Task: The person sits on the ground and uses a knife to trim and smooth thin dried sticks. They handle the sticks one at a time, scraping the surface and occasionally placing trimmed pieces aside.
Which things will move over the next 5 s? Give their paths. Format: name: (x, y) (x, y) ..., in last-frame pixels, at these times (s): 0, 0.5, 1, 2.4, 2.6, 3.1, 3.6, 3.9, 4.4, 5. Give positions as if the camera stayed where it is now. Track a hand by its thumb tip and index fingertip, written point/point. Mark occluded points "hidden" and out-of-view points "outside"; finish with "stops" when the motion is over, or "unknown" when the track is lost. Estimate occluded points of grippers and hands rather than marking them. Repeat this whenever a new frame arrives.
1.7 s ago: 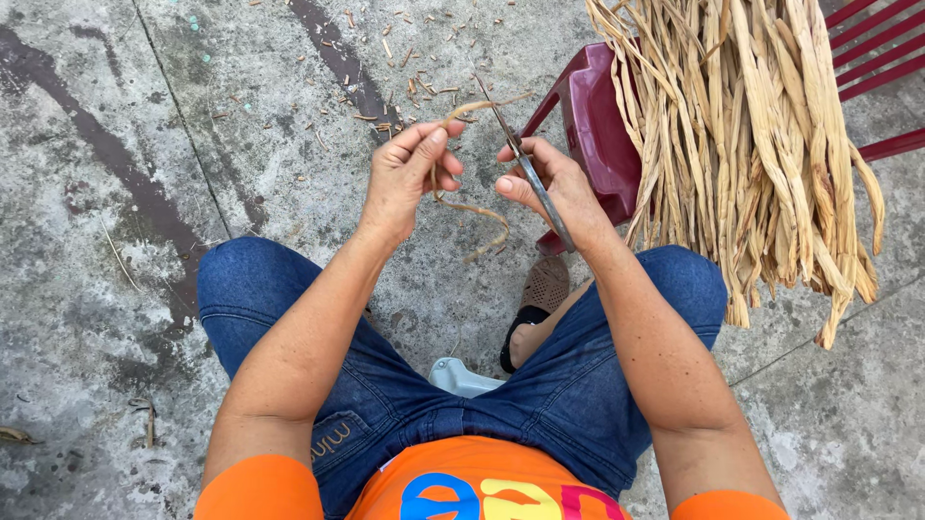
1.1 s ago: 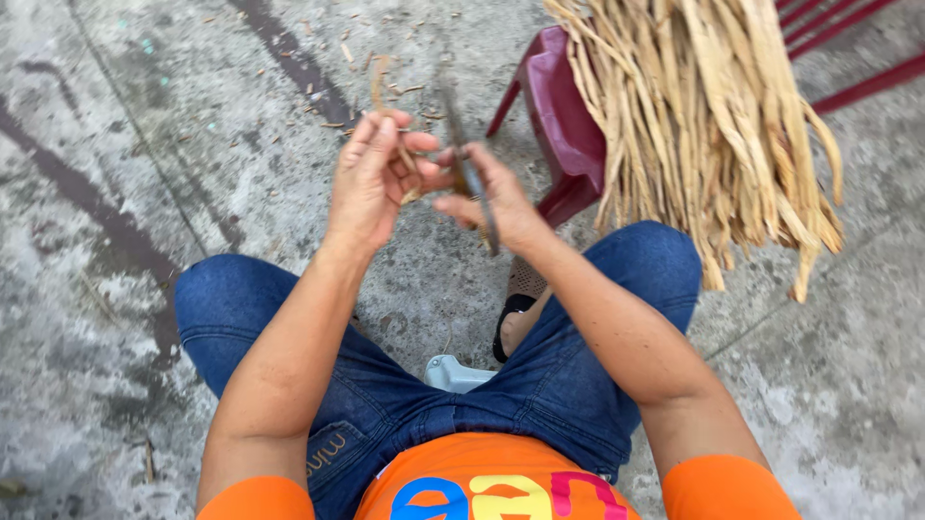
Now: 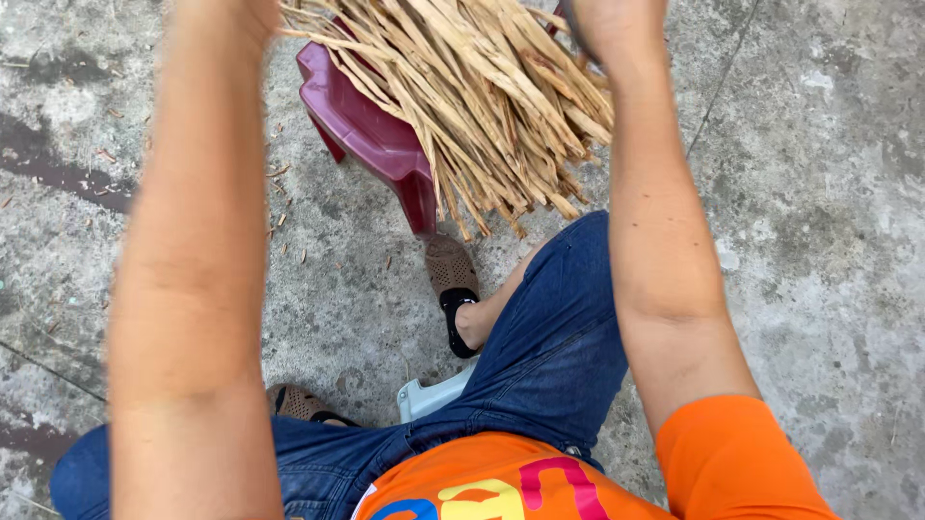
metal scissors: hidden (495, 46) hidden (652, 119) (652, 103) (655, 69) (480, 47) (511, 17) (518, 49) (505, 99)

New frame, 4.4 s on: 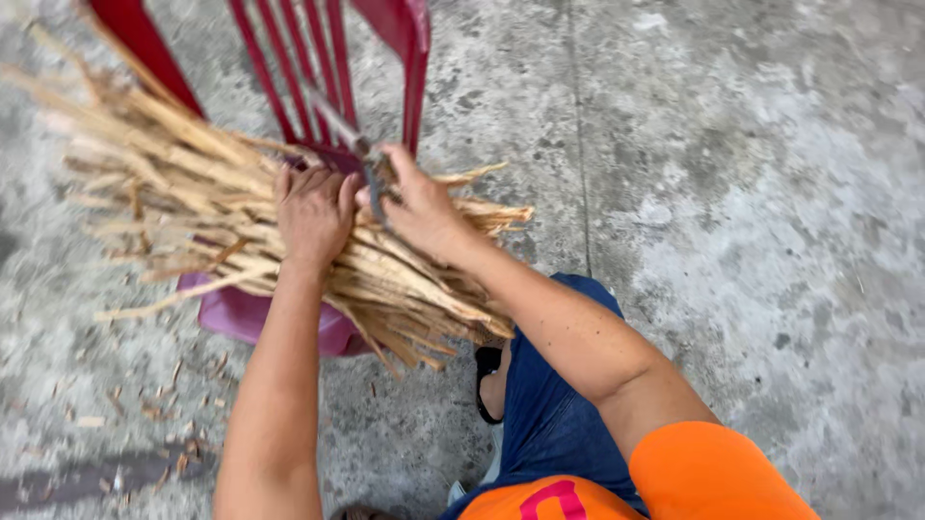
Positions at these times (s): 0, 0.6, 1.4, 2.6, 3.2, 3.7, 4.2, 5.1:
metal scissors: (358, 152) (372, 199) (488, 289) (857, 253) outside outside outside outside
left hand: (352, 178)/(345, 186) (380, 222)/(376, 206) (399, 249)/(401, 227) (661, 231)/(663, 230) (812, 78)/(806, 92) outside outside outside
right hand: (357, 197)/(371, 167) (369, 245)/(381, 201) (480, 323)/(496, 279) (829, 256)/(841, 236) outside outside outside outside

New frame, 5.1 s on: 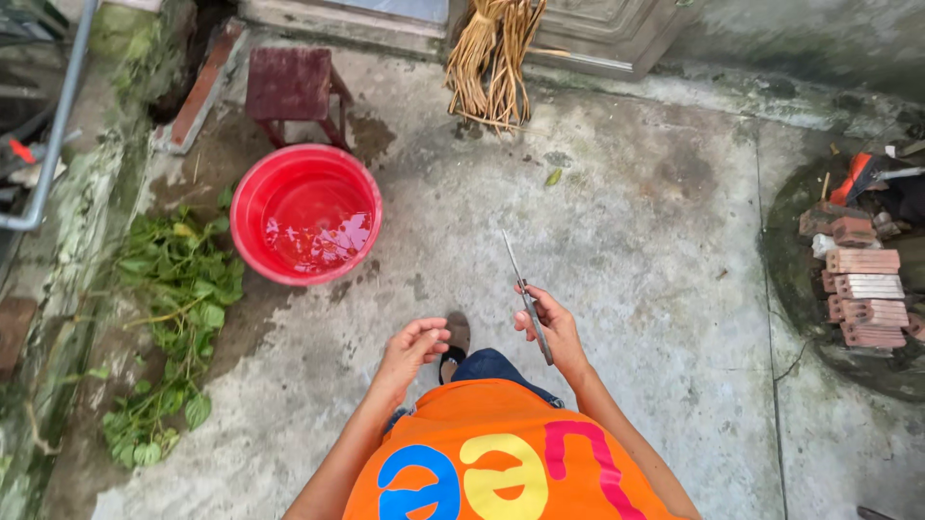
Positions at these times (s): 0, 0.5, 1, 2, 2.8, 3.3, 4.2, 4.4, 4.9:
metal scissors: (526, 299) (471, 196) (461, 102) outside outside outside outside outside outside
left hand: (434, 329)/(444, 320) (407, 230)/(415, 225) (407, 89)/(419, 89) outside outside outside outside outside outside
right hand: (517, 317)/(519, 290) (466, 217)/(466, 191) (453, 121)/(455, 95) outside outside outside outside outside outside

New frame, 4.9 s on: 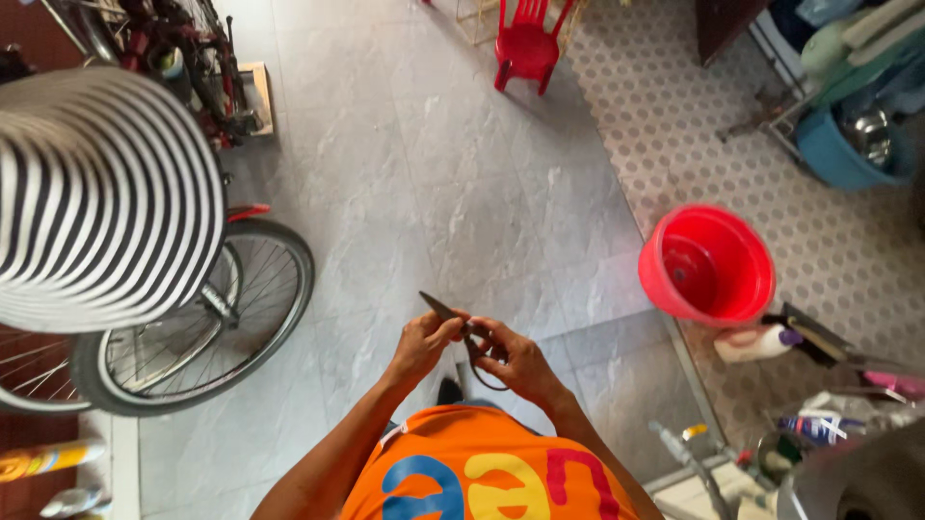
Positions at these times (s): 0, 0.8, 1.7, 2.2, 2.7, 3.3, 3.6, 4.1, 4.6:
metal scissors: (465, 332) (426, 165) (421, 28) outside outside outside outside outside outside
left hand: (456, 321)/(464, 319) (411, 157)/(420, 159) (405, 27)/(409, 29) outside outside outside outside outside outside
right hand: (479, 361)/(477, 321) (448, 178)/(448, 143) (441, 36)/(429, 7) outside outside outside outside outside outside

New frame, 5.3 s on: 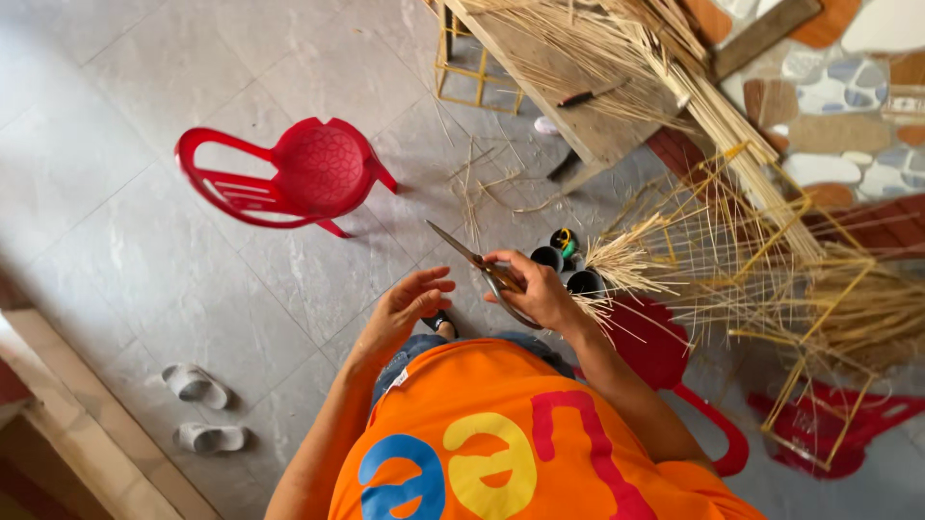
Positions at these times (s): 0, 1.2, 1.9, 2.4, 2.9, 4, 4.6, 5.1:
metal scissors: (484, 269) (502, 145) (463, 74) (418, 76) (448, 131) (439, 133) (433, 103) (430, 63)
bright red plastic chair: (306, 173) (306, 173) (306, 173) (306, 173) (273, 191) (339, 255) (310, 248) hidden
left hand: (435, 293)/(447, 273) (405, 175)/(414, 173) (386, 65)/(395, 70) (358, 79)/(361, 72) (326, 138)/(332, 138) (335, 246)/(342, 228) (324, 234)/(334, 224) (343, 205)/(352, 197)
right hand: (489, 298)/(488, 261) (496, 175)/(509, 145) (464, 99)/(474, 73) (417, 92)/(432, 74) (444, 137)/(451, 130) (433, 140)/(439, 134) (430, 115)/(433, 104) (429, 81)/(437, 66)

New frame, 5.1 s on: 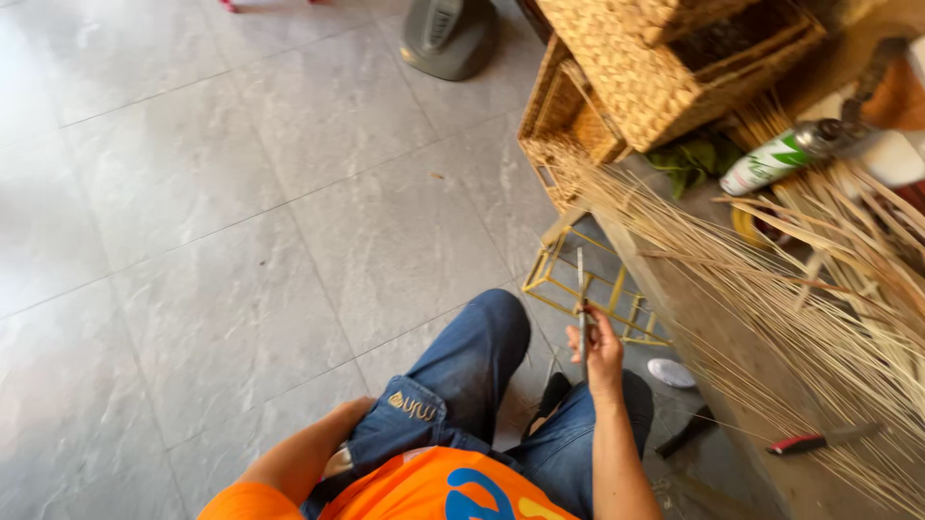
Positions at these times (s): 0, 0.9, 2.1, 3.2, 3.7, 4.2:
metal scissors: (582, 311) (576, 314) (687, 193) (649, 177) stops
knife with red and black handle: (822, 439) (822, 439) (822, 439) (830, 432) (828, 419) (808, 411)
left hand: (386, 444)/(401, 420) (478, 314)/(486, 306) (433, 305)/(451, 289) (425, 287)/(441, 274) (422, 279)/(437, 264) (448, 277)/(458, 267)
right hand: (572, 330)/(584, 307) (564, 332)/(579, 306) (674, 185)/(692, 190) (796, 418)/(834, 431) (801, 411)/(809, 412) (798, 399)/(824, 395)

